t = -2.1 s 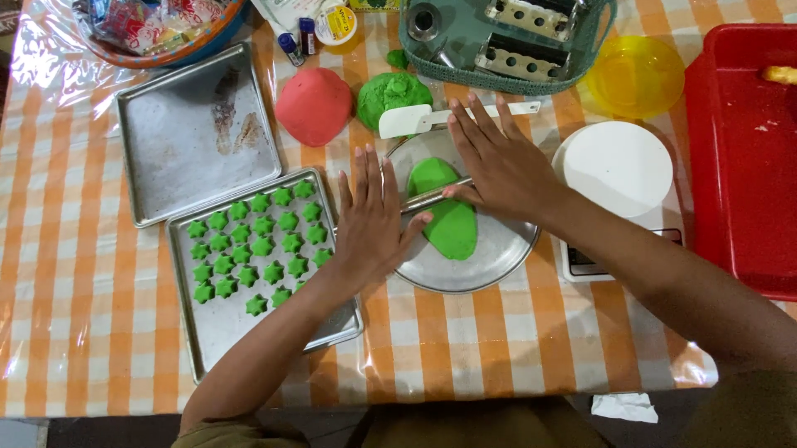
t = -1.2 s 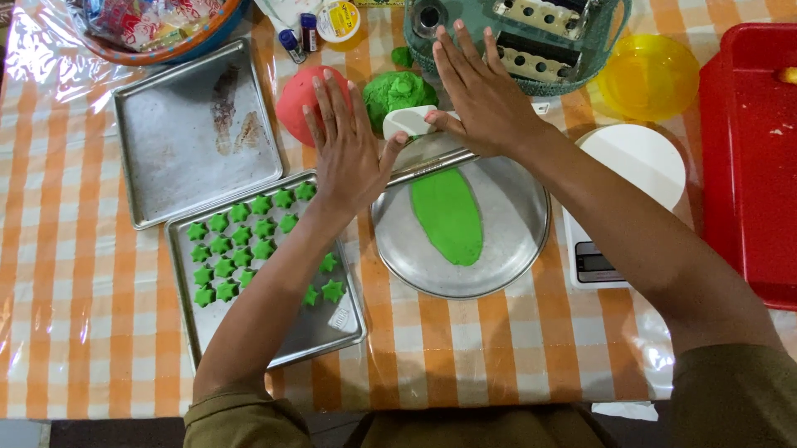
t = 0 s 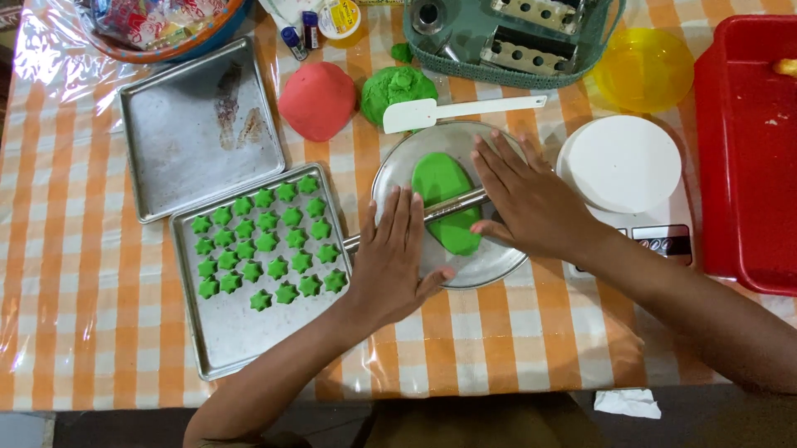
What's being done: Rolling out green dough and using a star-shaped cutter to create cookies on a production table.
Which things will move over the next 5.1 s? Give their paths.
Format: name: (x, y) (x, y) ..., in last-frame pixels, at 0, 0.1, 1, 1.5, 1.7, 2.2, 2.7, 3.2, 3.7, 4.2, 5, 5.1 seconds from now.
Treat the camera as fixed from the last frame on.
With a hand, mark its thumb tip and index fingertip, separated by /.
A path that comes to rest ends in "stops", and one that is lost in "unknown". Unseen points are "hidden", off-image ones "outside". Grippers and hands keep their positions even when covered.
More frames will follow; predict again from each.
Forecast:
steel rolling pin: (448, 207) (450, 211) (457, 236) (462, 241) (464, 247) (457, 236) (445, 213) (441, 203) (438, 191) (432, 168) (435, 170) (438, 175)
left hand: (458, 274)/(419, 198) (460, 287)/(423, 208) (465, 329)/(432, 245) (464, 308)/(422, 231) (469, 325)/(428, 245) (460, 288)/(417, 214) (439, 227)/(392, 169) (434, 232)/(389, 162) (434, 216)/(392, 156) (411, 161)/(361, 109) (414, 167)/(369, 110) (419, 177)/(376, 121)
right hand: (467, 230)/(472, 157) (472, 242)/(476, 165) (500, 285)/(499, 203) (481, 267)/(489, 192) (488, 283)/(496, 208) (474, 248)/(483, 178) (451, 194)/(460, 132) (452, 192)/(454, 117) (443, 192)/(447, 118) (423, 148)/(432, 76) (426, 158)/(431, 87) (429, 167)/(435, 96)

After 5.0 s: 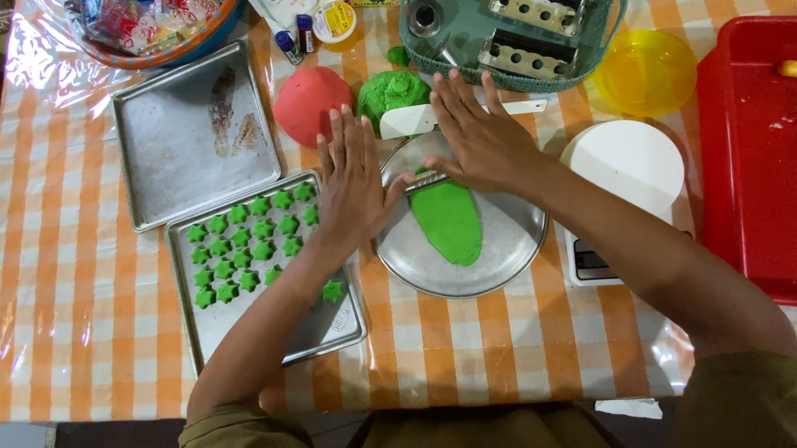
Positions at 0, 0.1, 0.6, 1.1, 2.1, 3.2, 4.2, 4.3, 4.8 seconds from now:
steel rolling pin: (433, 178) (436, 183) (442, 209) (452, 232) (458, 251) (492, 194) (742, 179) (741, 185) (739, 171)
left hand: (412, 175)/(365, 117) (417, 185)/(373, 129) (442, 258)/(396, 189) (458, 321)/(413, 239) (460, 336)/(417, 254) (416, 256)/(427, 250) (431, 261)/(427, 257) stops
right hand: (423, 166)/(429, 93) (427, 175)/(433, 102) (449, 242)/(456, 166) (475, 294)/(471, 211) (491, 295)/(486, 217) (551, 252)/(547, 217) (741, 212)/(752, 164) (737, 223)/(742, 169) (725, 168)/(742, 138)

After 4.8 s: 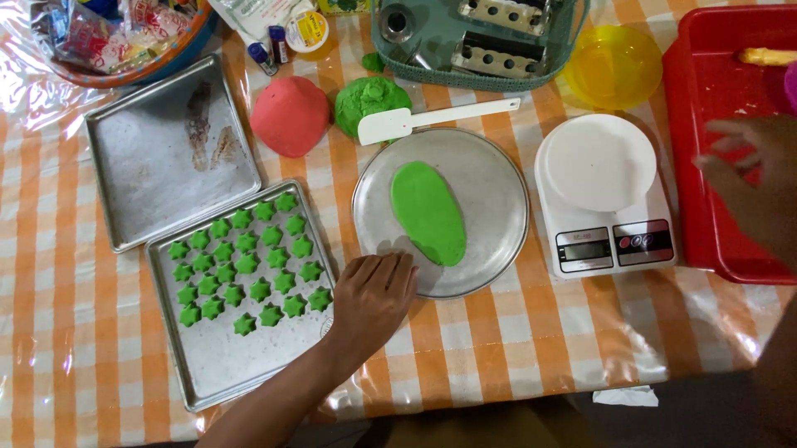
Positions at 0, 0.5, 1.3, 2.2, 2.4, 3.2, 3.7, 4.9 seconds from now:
steel rolling pin: (708, 160) (701, 138) (701, 138) hidden hidden hidden hidden hidden
metal multi-star cookie cutter with black handle: (499, 57) (499, 57) (493, 54) (454, 191) (460, 192) (430, 206) (429, 208) (425, 214)
left hand: (413, 265)/(410, 260) (413, 265)/(410, 260) (410, 263)/(407, 262) (418, 230)/(421, 198) (421, 230)/(423, 195) (402, 216)/(401, 171) (400, 212)/(408, 176) (415, 269)/(386, 198)
right hand: (695, 157)/(709, 128) (478, 136)/(479, 112) (488, 54)/(496, 35) (450, 173)/(427, 169) (449, 173)/(433, 166) (420, 188)/(428, 182) (420, 188)/(426, 184) (426, 192)/(427, 166)

